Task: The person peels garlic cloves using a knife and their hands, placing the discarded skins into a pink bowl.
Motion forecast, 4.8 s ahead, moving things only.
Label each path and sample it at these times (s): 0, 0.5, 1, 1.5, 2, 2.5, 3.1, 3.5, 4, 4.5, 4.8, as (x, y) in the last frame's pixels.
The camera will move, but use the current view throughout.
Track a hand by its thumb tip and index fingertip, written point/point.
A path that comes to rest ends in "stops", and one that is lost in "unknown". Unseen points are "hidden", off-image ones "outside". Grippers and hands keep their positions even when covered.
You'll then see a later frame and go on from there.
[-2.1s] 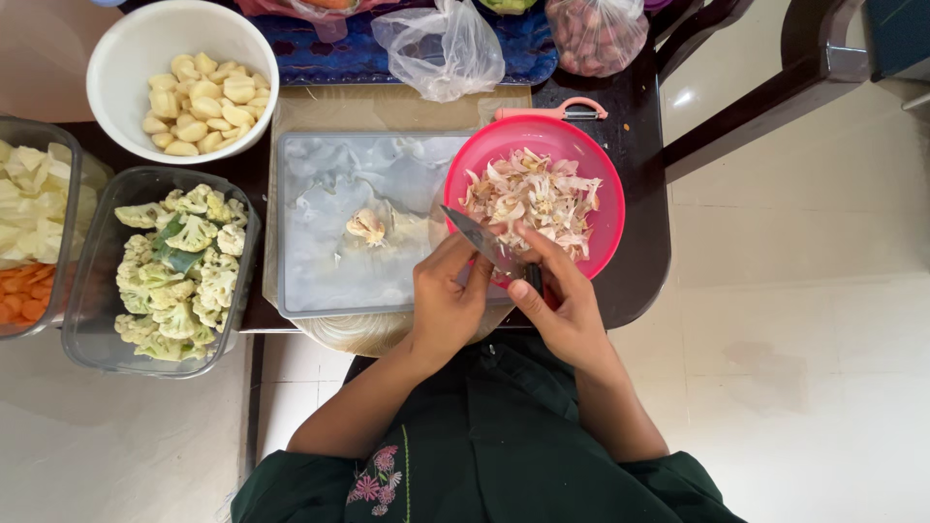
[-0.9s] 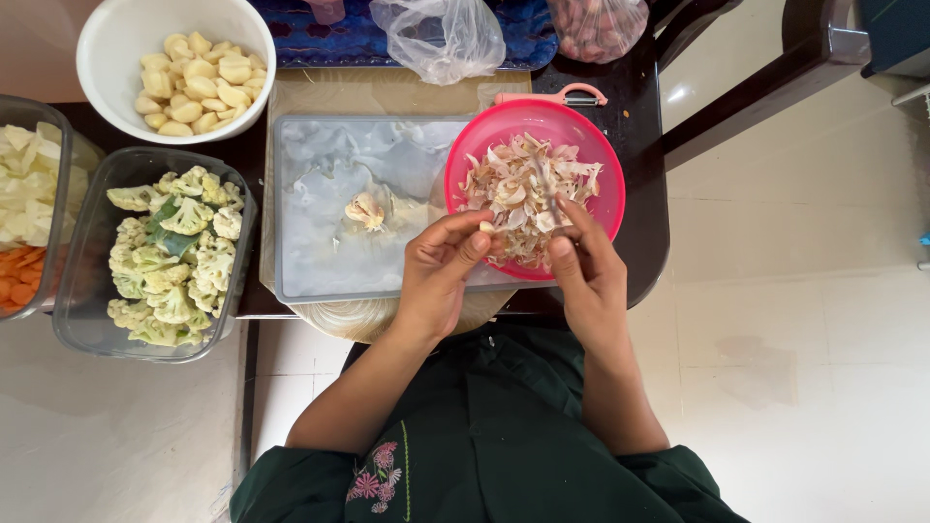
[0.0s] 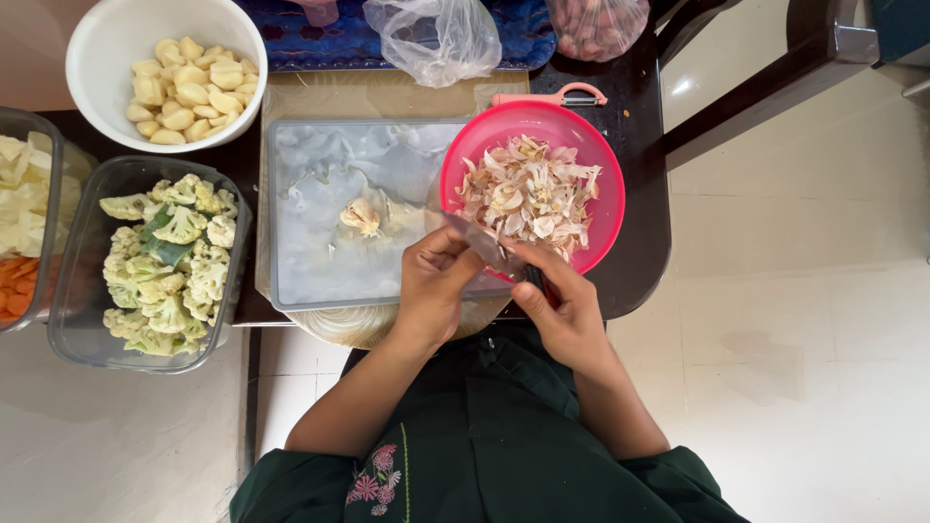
knife with black and red handle: (509, 261) (518, 258) (505, 258) (523, 259) (532, 244) (514, 255) (515, 264) (561, 235) (543, 236) (501, 269) (498, 263)
garlic clove: (486, 238) (487, 241) (489, 243) (491, 244) (497, 242) (492, 249) (494, 254) (500, 250) (491, 238) (491, 240) (488, 253)
left hand: (486, 250)/(490, 240) (480, 243)/(482, 218) (478, 244)/(486, 228) (485, 246)/(495, 225) (487, 251)/(503, 223) (485, 251)/(500, 228) (494, 257)/(490, 237) (500, 262)/(497, 239) (493, 246)/(455, 215) (490, 257)/(437, 231) (487, 255)/(425, 263)
right hand: (518, 288)/(511, 247) (524, 284)/(528, 228) (512, 281)/(507, 239) (528, 283)/(533, 225) (537, 264)/(535, 222) (520, 280)/(517, 240) (519, 285)/(515, 241) (565, 253)/(562, 209) (544, 253)/(549, 206) (505, 290)/(511, 232) (509, 286)/(500, 242)

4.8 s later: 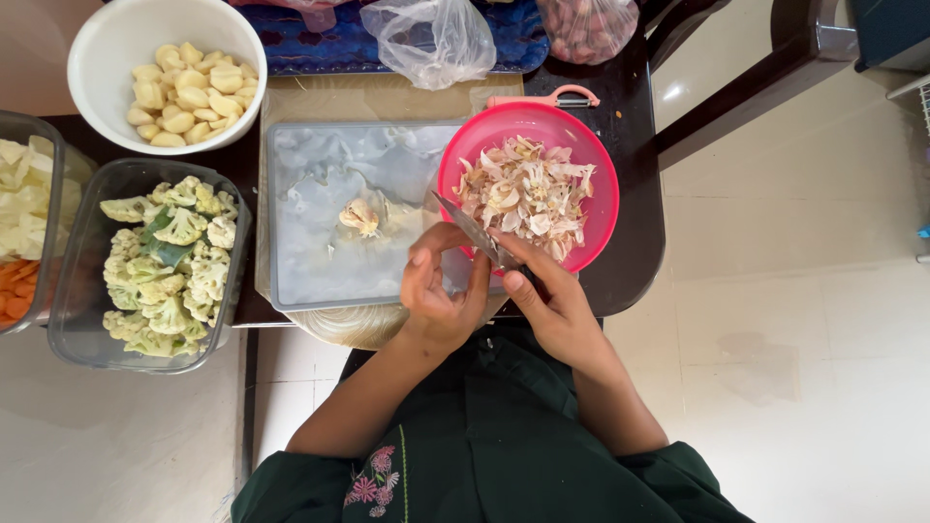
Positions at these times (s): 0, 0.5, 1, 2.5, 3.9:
knife with black and red handle: (497, 256) (526, 231) (563, 217) (485, 246) (462, 234)
garlic clove: (487, 244) (447, 232) hidden hidden hidden
left hand: (485, 248)/(425, 253) (454, 238)/(397, 221) (318, 139)/(297, 110) (379, 220)/(335, 194) (360, 239)/(348, 203)
right hand: (508, 277)/(498, 235) (533, 244)/(526, 200) (541, 219)/(538, 209) (473, 270)/(471, 265) (426, 257)/(426, 235)

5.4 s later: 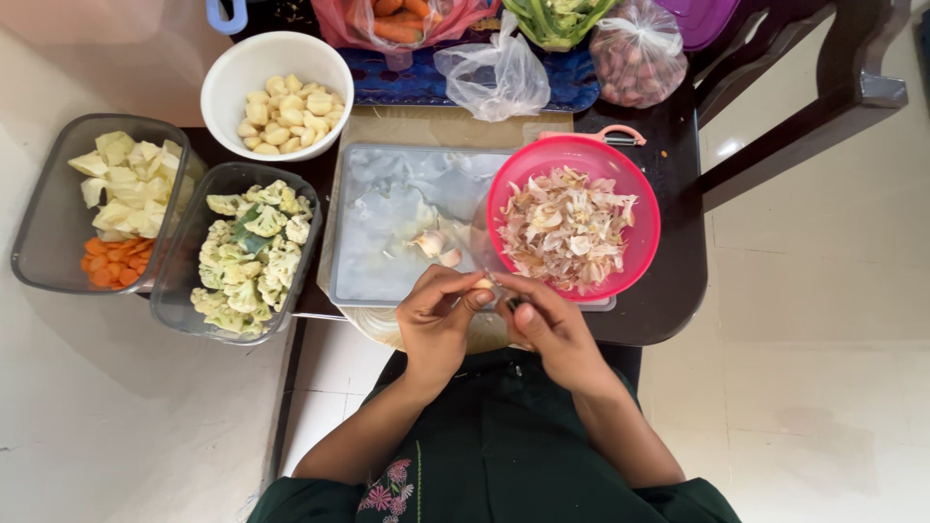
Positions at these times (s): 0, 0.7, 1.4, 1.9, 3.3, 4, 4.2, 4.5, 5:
knife with black and red handle: (510, 301) (619, 259) (539, 288) (524, 280) (529, 287) (576, 267) (569, 263) (551, 264) (520, 290)
garlic clove: (482, 285) (525, 257) (515, 266) (504, 269) (504, 274) (501, 268) stops
left hand: (486, 295)/(481, 277) (518, 260)/(531, 244) (515, 269)/(523, 256) (507, 268)/(512, 261) (500, 278)/(502, 260) (498, 280)/(504, 259) (500, 275)/(505, 258) (497, 274)/(499, 249) (508, 284)/(504, 271)
right hand: (519, 307)/(494, 275) (637, 274)/(592, 276) (549, 313)/(542, 269) (534, 300)/(532, 261) (550, 294)/(508, 275) (585, 270)/(581, 236) (571, 274)/(580, 239) (554, 285)/(562, 243) (530, 315)/(530, 268)

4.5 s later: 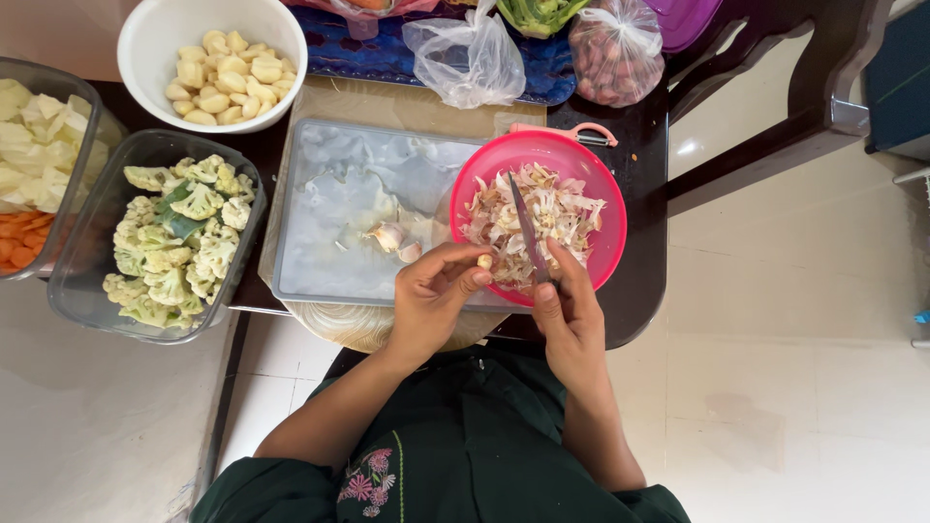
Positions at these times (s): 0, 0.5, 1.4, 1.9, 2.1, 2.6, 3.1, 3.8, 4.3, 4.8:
knife with black and red handle: (539, 266) (508, 293) (533, 283) (504, 290) (502, 293) (510, 294) (514, 285) (529, 271) (508, 286) (538, 269)
left hand: (483, 275)/(486, 248) (494, 285)/(490, 271) (489, 281)/(493, 259) (476, 268)/(478, 255) (479, 275)/(482, 259) (480, 269)/(479, 258) (474, 269)/(482, 246) (491, 274)/(495, 245) (490, 280)/(501, 252) (484, 273)/(488, 249)
right hand: (543, 288)/(551, 244) (518, 320)/(518, 269) (541, 295)/(534, 255) (512, 311)/(509, 265) (508, 318)/(508, 268) (522, 311)/(503, 269) (537, 294)/(505, 263) (543, 292)/(529, 253) (526, 310)/(512, 269) (549, 287)/(540, 249)

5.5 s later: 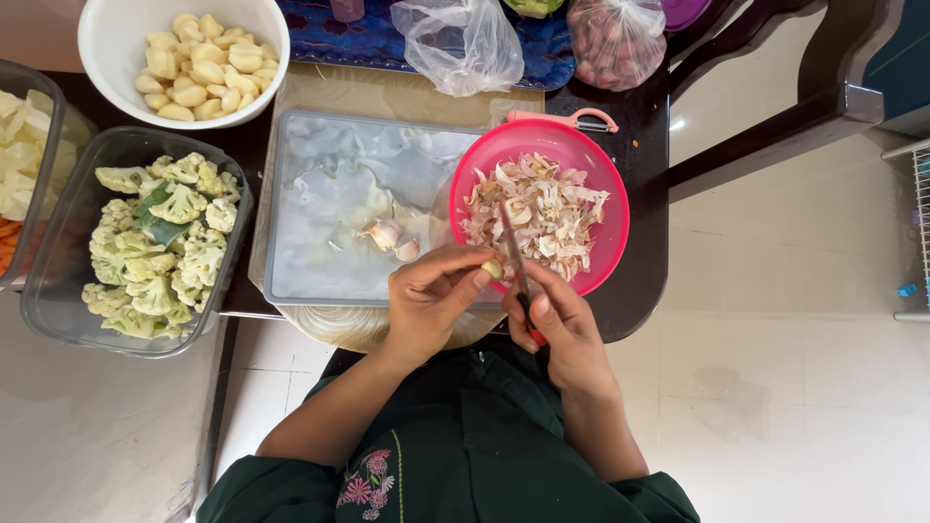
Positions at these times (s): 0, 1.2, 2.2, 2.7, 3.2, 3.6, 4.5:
knife with black and red handle: (520, 283) (511, 299) (504, 288) (535, 265) (500, 277) (541, 259) (555, 254)
garlic clove: (491, 269) (492, 276) (487, 277) (470, 258) (481, 263) (493, 267) hidden
left hand: (482, 277)/(486, 253) (488, 286)/(465, 255) (487, 282)/(467, 271) (471, 269)/(464, 237) (477, 272)/(478, 252) (482, 276)/(481, 266) (400, 231)/(396, 205)
right hand: (543, 299)/(516, 261) (525, 321)/(503, 263) (524, 314)/(508, 269) (549, 284)/(534, 246) (514, 301)/(502, 258) (556, 278)/(538, 235) (580, 267)/(544, 220)

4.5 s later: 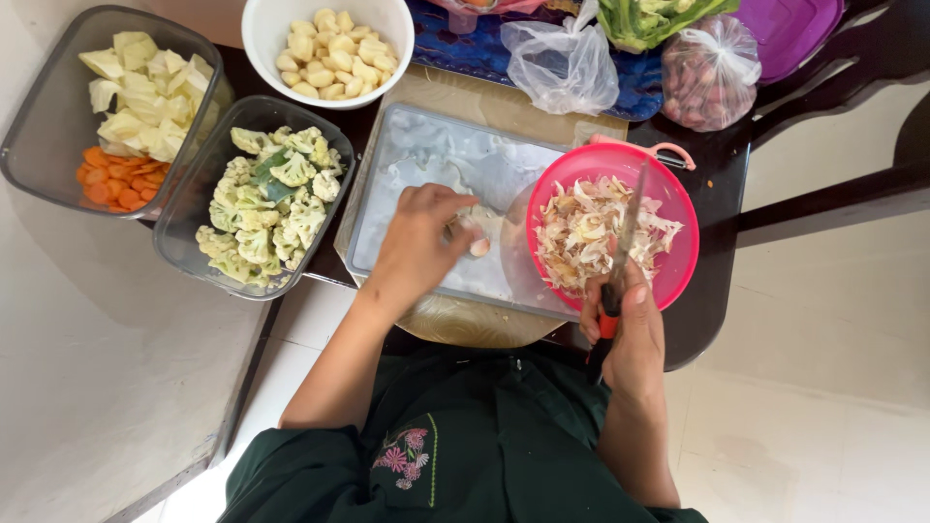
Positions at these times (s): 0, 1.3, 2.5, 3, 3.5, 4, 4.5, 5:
knife with black and red handle: (618, 272) (581, 303) (603, 302) (601, 286) (622, 275) (645, 283) (659, 280) (593, 289)
garlic clove: (478, 245) (577, 279) (579, 288) (569, 269) (562, 255) (587, 273) (575, 256) (578, 257)
left hand: (469, 226)/(471, 202) (551, 285)/(573, 265) (554, 288)/(576, 272) (569, 278)/(578, 254) (560, 260)/(566, 235) (584, 278)/(595, 253) (564, 258)/(579, 243) (567, 273)/(567, 245)
right hand: (644, 287)/(611, 238) (596, 314)/(577, 274) (633, 320)/(582, 293) (630, 303)/(577, 284) (640, 293)/(610, 273) (672, 307)/(621, 272) (675, 292)/(654, 250) (609, 311)/(601, 259)

